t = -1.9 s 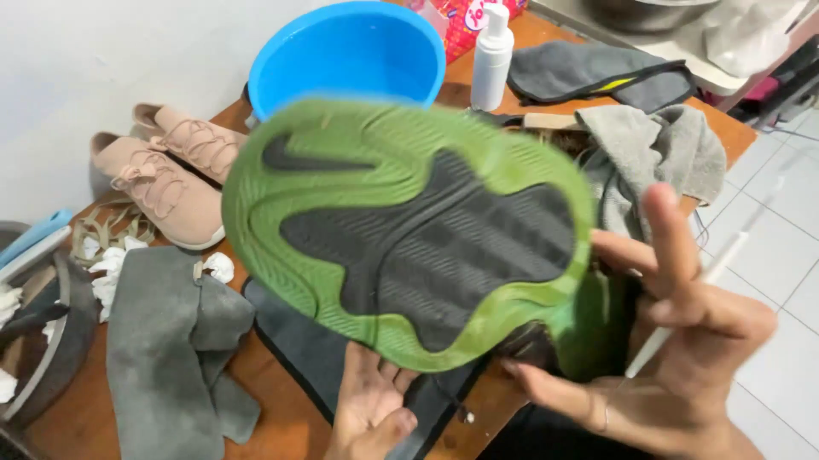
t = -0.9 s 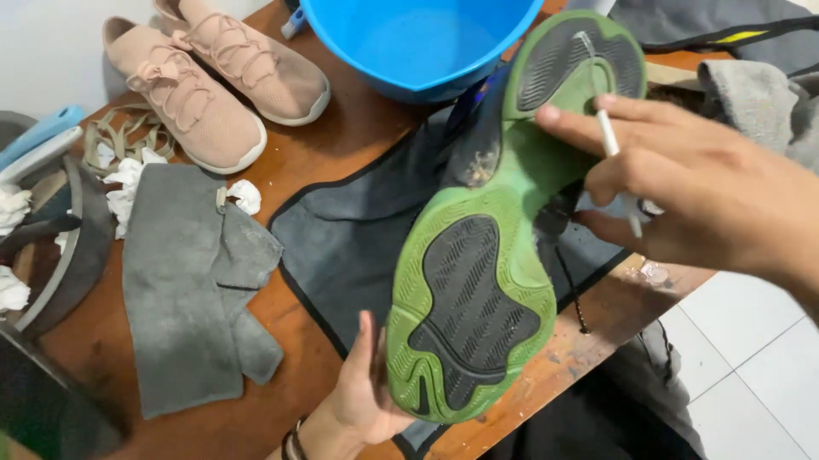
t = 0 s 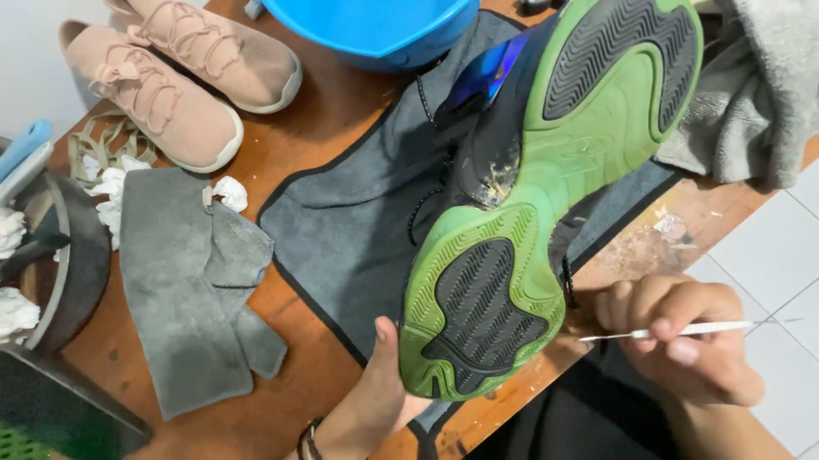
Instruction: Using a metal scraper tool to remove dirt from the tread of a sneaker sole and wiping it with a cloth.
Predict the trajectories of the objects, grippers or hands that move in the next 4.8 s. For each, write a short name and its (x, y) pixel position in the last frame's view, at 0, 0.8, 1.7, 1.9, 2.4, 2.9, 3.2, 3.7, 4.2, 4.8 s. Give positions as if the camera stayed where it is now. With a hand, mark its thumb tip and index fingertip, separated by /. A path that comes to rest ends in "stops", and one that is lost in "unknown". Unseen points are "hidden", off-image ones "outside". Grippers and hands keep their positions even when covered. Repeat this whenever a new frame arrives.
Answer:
black sneaker with green sole: (537, 192) (531, 202) (528, 196) (528, 196) (513, 192) (494, 192) (492, 194) (483, 192) (470, 191) (471, 199)
metal scraper pick: (685, 330) (639, 338) (651, 343) (643, 335) (705, 321) (664, 305) (690, 322) (672, 301) (691, 264) (696, 251)
left hand: (385, 316)/(476, 291) (381, 313)/(471, 281) (380, 312)/(470, 286) (381, 313)/(473, 285) (375, 305)/(463, 280) (357, 302)/(441, 272) (356, 301)/(438, 268) (351, 300)/(436, 270) (343, 299)/(418, 260) (348, 300)/(436, 278)
right hand: (688, 349)/(653, 339) (609, 350)/(597, 334) (644, 362)/(610, 353) (624, 347)/(629, 330) (691, 342)/(692, 332) (621, 303)/(651, 307) (634, 304)/(670, 321) (630, 302)/(648, 302) (670, 246)/(678, 246) (684, 235)/(678, 234)

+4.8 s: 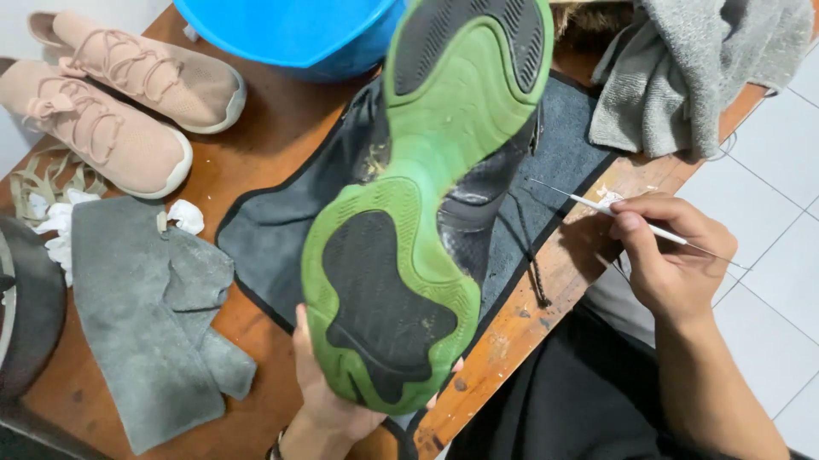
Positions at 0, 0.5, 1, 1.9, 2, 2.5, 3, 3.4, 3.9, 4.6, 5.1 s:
black sneaker with green sole: (422, 194) (385, 198) (383, 193) (380, 192) (379, 193) (376, 193) (380, 192) (382, 193) (403, 197) (491, 205) (477, 194)
metal scraper pick: (637, 222) (643, 226) (614, 227) (606, 233) (603, 227) (639, 197) (630, 203) (640, 220) (615, 220) (674, 358) (624, 327)
left hand: (310, 305)/(397, 276) (278, 311)/(408, 308) (277, 302)/(407, 306) (279, 303)/(416, 328) (277, 305)/(416, 332) (276, 307)/(418, 329) (279, 303)/(417, 329) (274, 307)/(405, 304) (284, 321)/(423, 312) (343, 324)/(428, 289) (337, 338)/(433, 292)
right hand: (624, 209)/(620, 208) (631, 210)/(625, 210) (625, 226)/(611, 212) (617, 222)/(597, 218) (606, 221)/(586, 218) (671, 187)/(638, 184) (657, 199)/(634, 192) (647, 242)/(643, 232) (615, 239)/(605, 217) (646, 360)/(644, 339) (598, 335)/(589, 307)

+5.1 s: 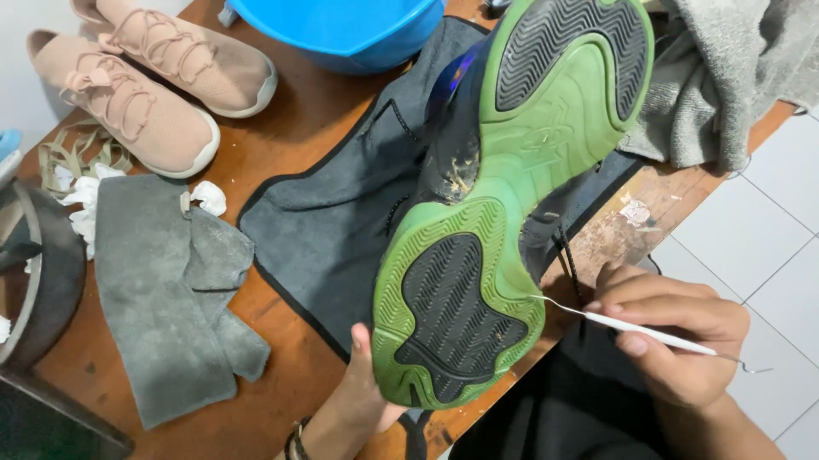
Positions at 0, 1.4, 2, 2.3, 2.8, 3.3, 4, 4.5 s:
metal scraper pick: (646, 332) (607, 317) (609, 320) (605, 321) (603, 318) (604, 319) (605, 315) (621, 320)
left hand: (361, 326)/(453, 288) (364, 302)/(444, 267) stops
right hand: (619, 338)/(611, 311) (581, 327)/(570, 308) (581, 326)/(571, 312) (577, 327)/(568, 309) (578, 324)/(568, 306) (577, 324)/(570, 304) (578, 323)/(569, 307) (593, 334)/(578, 324)

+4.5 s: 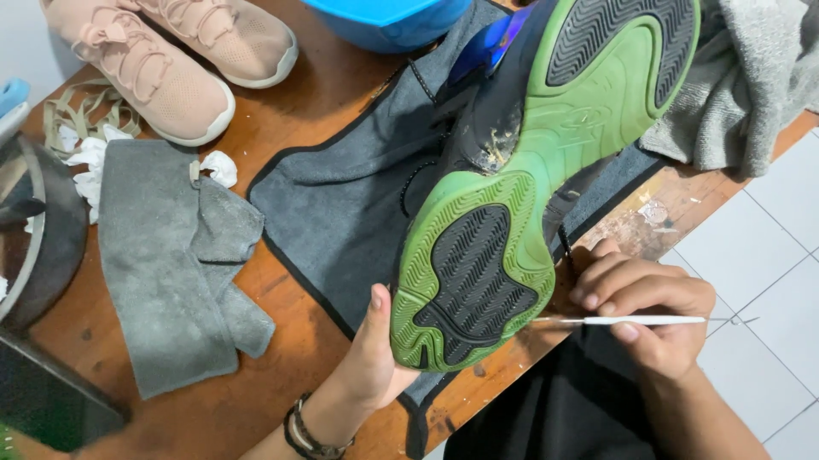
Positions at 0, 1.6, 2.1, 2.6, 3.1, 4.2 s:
black sneaker with green sole: (530, 172) (527, 169) (526, 170) (521, 165) (518, 171) (495, 181)
metal scraper pick: (642, 319) (650, 330) (628, 361) (608, 391) (532, 422) (594, 451)
left hand: (378, 287)/(462, 258) (379, 286)/(460, 253) (381, 289)/(467, 264) (377, 286)/(465, 255) (380, 300)/(461, 250) (428, 319)/(496, 298)
right hand: (614, 332)/(596, 322) (631, 349)/(628, 333) (712, 99)/(705, 112) (648, 396)/(650, 360) (535, 442)/(530, 428) outside

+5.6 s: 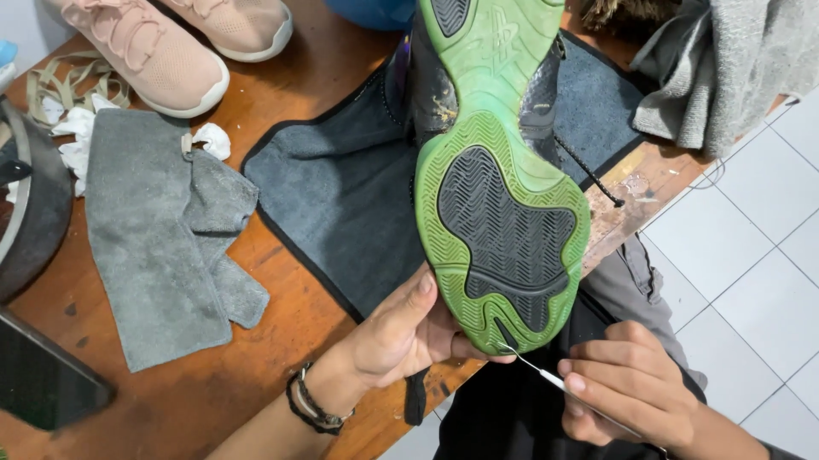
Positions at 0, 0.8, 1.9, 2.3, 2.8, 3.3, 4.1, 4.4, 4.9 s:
metal scraper pick: (589, 402) (603, 403) (588, 402) (598, 397) (595, 399) (588, 401) (620, 395) (596, 397) (595, 397)
right hand: (572, 398)/(568, 374) (575, 396)/(563, 378) (567, 391)/(561, 373) (574, 388)/(566, 369) (576, 387)/(571, 369) (568, 387)/(561, 369) (603, 392)/(589, 369) (578, 388)/(573, 370) (576, 387)/(567, 369)

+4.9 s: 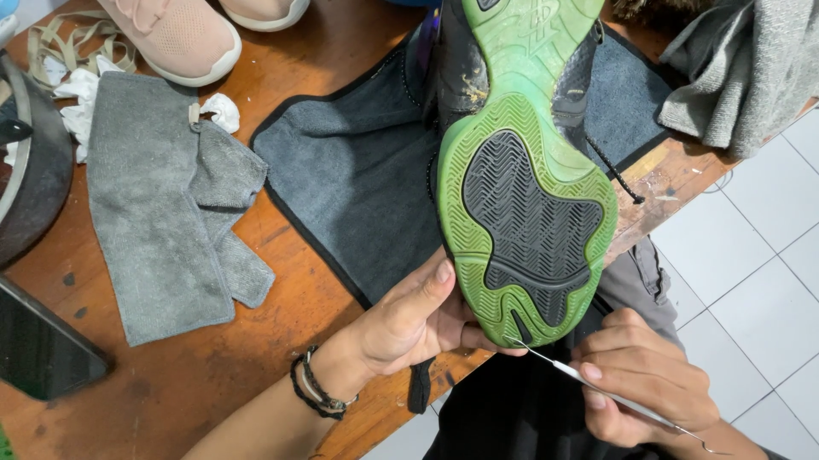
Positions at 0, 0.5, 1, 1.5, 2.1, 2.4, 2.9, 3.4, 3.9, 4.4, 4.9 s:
metal scraper pick: (610, 396) (608, 403) (608, 399) (608, 400) (608, 400) (613, 399) (613, 396) (616, 393) (710, 361) (656, 282) (731, 304)
right hand: (591, 385)/(583, 366) (581, 395)/(584, 387) (585, 387)/(582, 373) (584, 387)/(581, 375) (590, 389)/(586, 372) (594, 383)/(588, 370) (590, 383)/(584, 369) (599, 382)/(590, 369) (710, 369)/(685, 347) (648, 240)/(635, 219) (682, 277)/(675, 263)

